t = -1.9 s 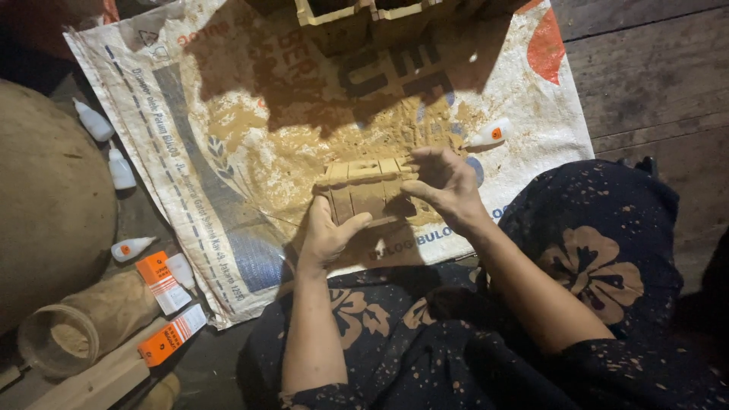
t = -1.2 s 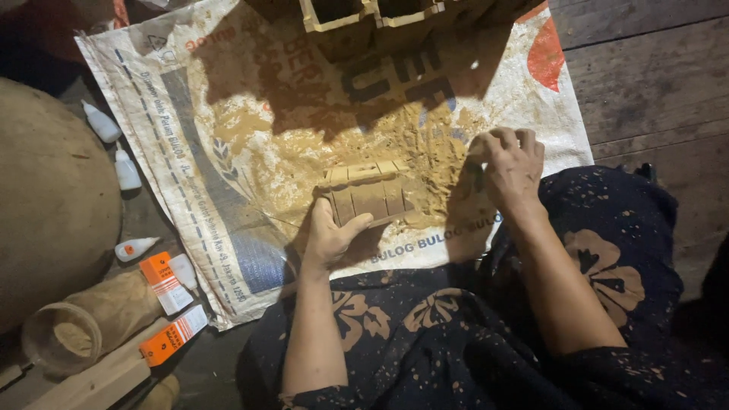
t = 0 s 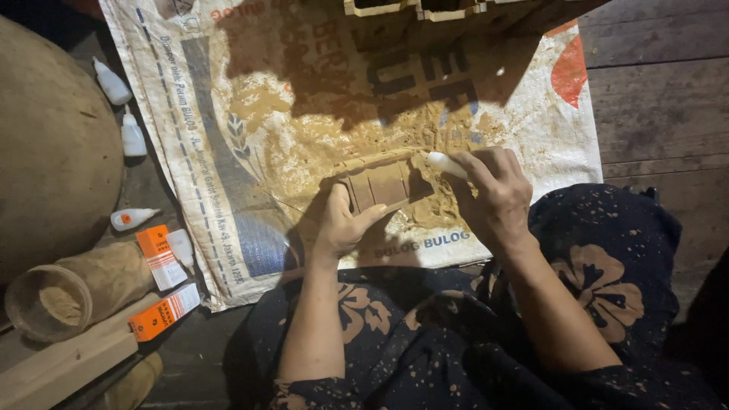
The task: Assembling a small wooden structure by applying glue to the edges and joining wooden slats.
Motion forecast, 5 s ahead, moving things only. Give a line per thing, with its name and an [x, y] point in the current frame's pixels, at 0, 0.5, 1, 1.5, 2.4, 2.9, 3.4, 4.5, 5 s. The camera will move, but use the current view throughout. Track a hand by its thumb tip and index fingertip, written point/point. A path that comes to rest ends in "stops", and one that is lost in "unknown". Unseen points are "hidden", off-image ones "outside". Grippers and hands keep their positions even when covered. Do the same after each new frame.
small grooved wooden box: [377, 183] [378, 184] [378, 184] [380, 183] [323, 162] [303, 158] [310, 161] [372, 178] [377, 187]
small white glue bottle with orange label: [449, 165] [440, 168] [442, 170] [452, 168] [539, 136] [554, 136] [548, 135] [542, 132] [542, 132]
left hand: [374, 213]/[357, 200] [373, 214]/[357, 200] [371, 215]/[356, 198] [370, 218]/[355, 198] [342, 194]/[319, 191] [319, 187]/[300, 191] [320, 193]/[287, 212] [290, 182]/[322, 190] [335, 213]/[327, 183]
right hand: [455, 170]/[455, 159] [443, 171]/[442, 164] [444, 172]/[445, 169] [455, 167]/[456, 165] [532, 147]/[539, 140] [547, 130]/[561, 138] [546, 155]/[558, 138] [407, 200]/[420, 183] [441, 153]/[422, 195]

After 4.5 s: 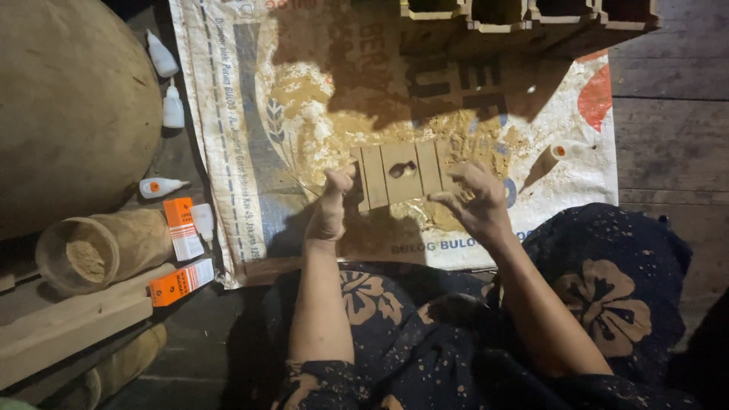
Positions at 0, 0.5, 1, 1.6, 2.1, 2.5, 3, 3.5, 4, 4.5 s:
small grooved wooden box: [401, 172] [402, 183] [311, 141] [310, 143] [320, 143] [338, 142] [366, 152] [385, 160] stops
left hand: [323, 167]/[350, 179] [353, 207]/[350, 176] [273, 157]/[289, 137] [272, 165]/[275, 142] [278, 161]/[284, 137] [315, 149]/[316, 137] [365, 163]/[361, 164] [369, 162]/[366, 187] stops
right hand: [433, 196]/[447, 181] [474, 153]/[449, 192] [414, 184]/[426, 153] [405, 168]/[422, 130] [419, 222]/[406, 176] [413, 246]/[399, 208] [492, 144]/[491, 135] [462, 160]/[465, 160] [427, 182]/[433, 172] [425, 182]/[433, 164]

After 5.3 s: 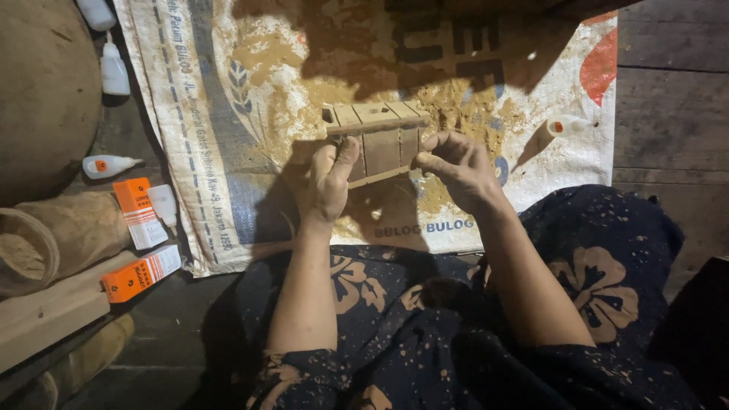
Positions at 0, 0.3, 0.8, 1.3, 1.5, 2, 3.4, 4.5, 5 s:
small grooved wooden box: [376, 141] [379, 143] [376, 142] [379, 139] [378, 138] [378, 139] [390, 135] [377, 132] [388, 135]
left hand: [354, 143]/[353, 176] [356, 143]/[351, 177] [358, 133]/[351, 141] [357, 135]/[353, 160] [352, 144]/[366, 167] [356, 139]/[352, 170] [358, 143]/[363, 157] [336, 141]/[346, 146] [340, 143]/[355, 145]
right hand: [412, 159]/[423, 148] [412, 172]/[425, 149] [455, 160]/[458, 166] [393, 185]/[401, 156] [387, 190]/[394, 169] [404, 189]/[400, 165] [377, 189]/[380, 161] [473, 156]/[477, 154] [461, 141]/[472, 150]

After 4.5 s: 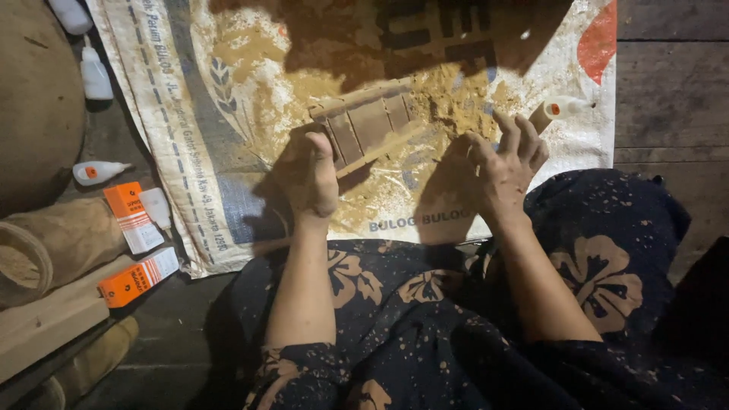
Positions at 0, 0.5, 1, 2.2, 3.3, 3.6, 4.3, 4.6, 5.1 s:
small grooved wooden box: [364, 124] [375, 127] [377, 129] [385, 135] [381, 139] [380, 139] [381, 137] [388, 142] [373, 137]
left hand: [322, 136]/[334, 140] [325, 138]/[343, 139] [340, 137]/[363, 135] [334, 141]/[364, 133] [313, 140]/[347, 131] [306, 143]/[339, 134] [299, 147]/[329, 137] [300, 144]/[327, 133] [296, 147]/[317, 135]
right hand: [466, 144]/[470, 141] [452, 128]/[464, 137] [365, 189]/[369, 163] [370, 208]/[360, 182] [382, 212]/[372, 182] [388, 208]/[380, 183] [426, 164]/[439, 117] [393, 168]/[428, 117] [446, 166]/[447, 156]

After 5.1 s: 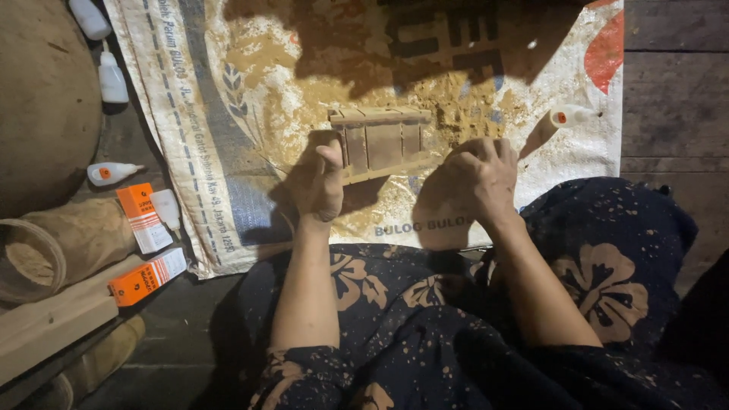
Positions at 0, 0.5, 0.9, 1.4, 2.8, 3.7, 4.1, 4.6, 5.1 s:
left hand: [303, 150]/[324, 139] [299, 147]/[336, 141] [321, 148]/[340, 127] [300, 169]/[323, 150] [330, 154]/[336, 141] [317, 149]/[337, 140] [316, 150]/[343, 142] [313, 151]/[347, 143] [311, 151]/[349, 144]
right hand: [451, 171]/[453, 161] [446, 155]/[449, 149] [474, 142]/[474, 135] [448, 141]/[447, 141] [427, 162]/[427, 145] [468, 143]/[465, 141] [432, 166]/[434, 161] [428, 174]/[433, 154] [426, 176]/[435, 148]

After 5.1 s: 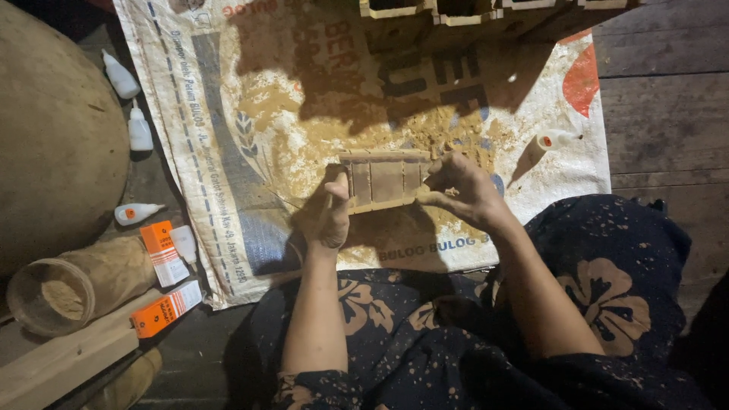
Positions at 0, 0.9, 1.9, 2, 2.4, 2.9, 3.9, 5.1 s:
small grooved wooden box: [385, 180] [389, 177] [377, 172] [378, 169] [373, 169] [374, 168] [377, 166] [385, 163]
left hand: [317, 182]/[352, 174] [319, 185]/[357, 176] [314, 185]/[349, 174] [314, 186]/[349, 175] [312, 186]/[342, 174] [309, 189]/[335, 177] [309, 187]/[321, 178] [316, 186]/[314, 181]
right hand: [425, 199]/[432, 173] [439, 171]/[445, 157] [393, 205]/[394, 183] [389, 208]/[393, 182] [393, 213]/[394, 197] [393, 214]/[394, 191] [431, 188]/[431, 186] [366, 221]/[363, 202]

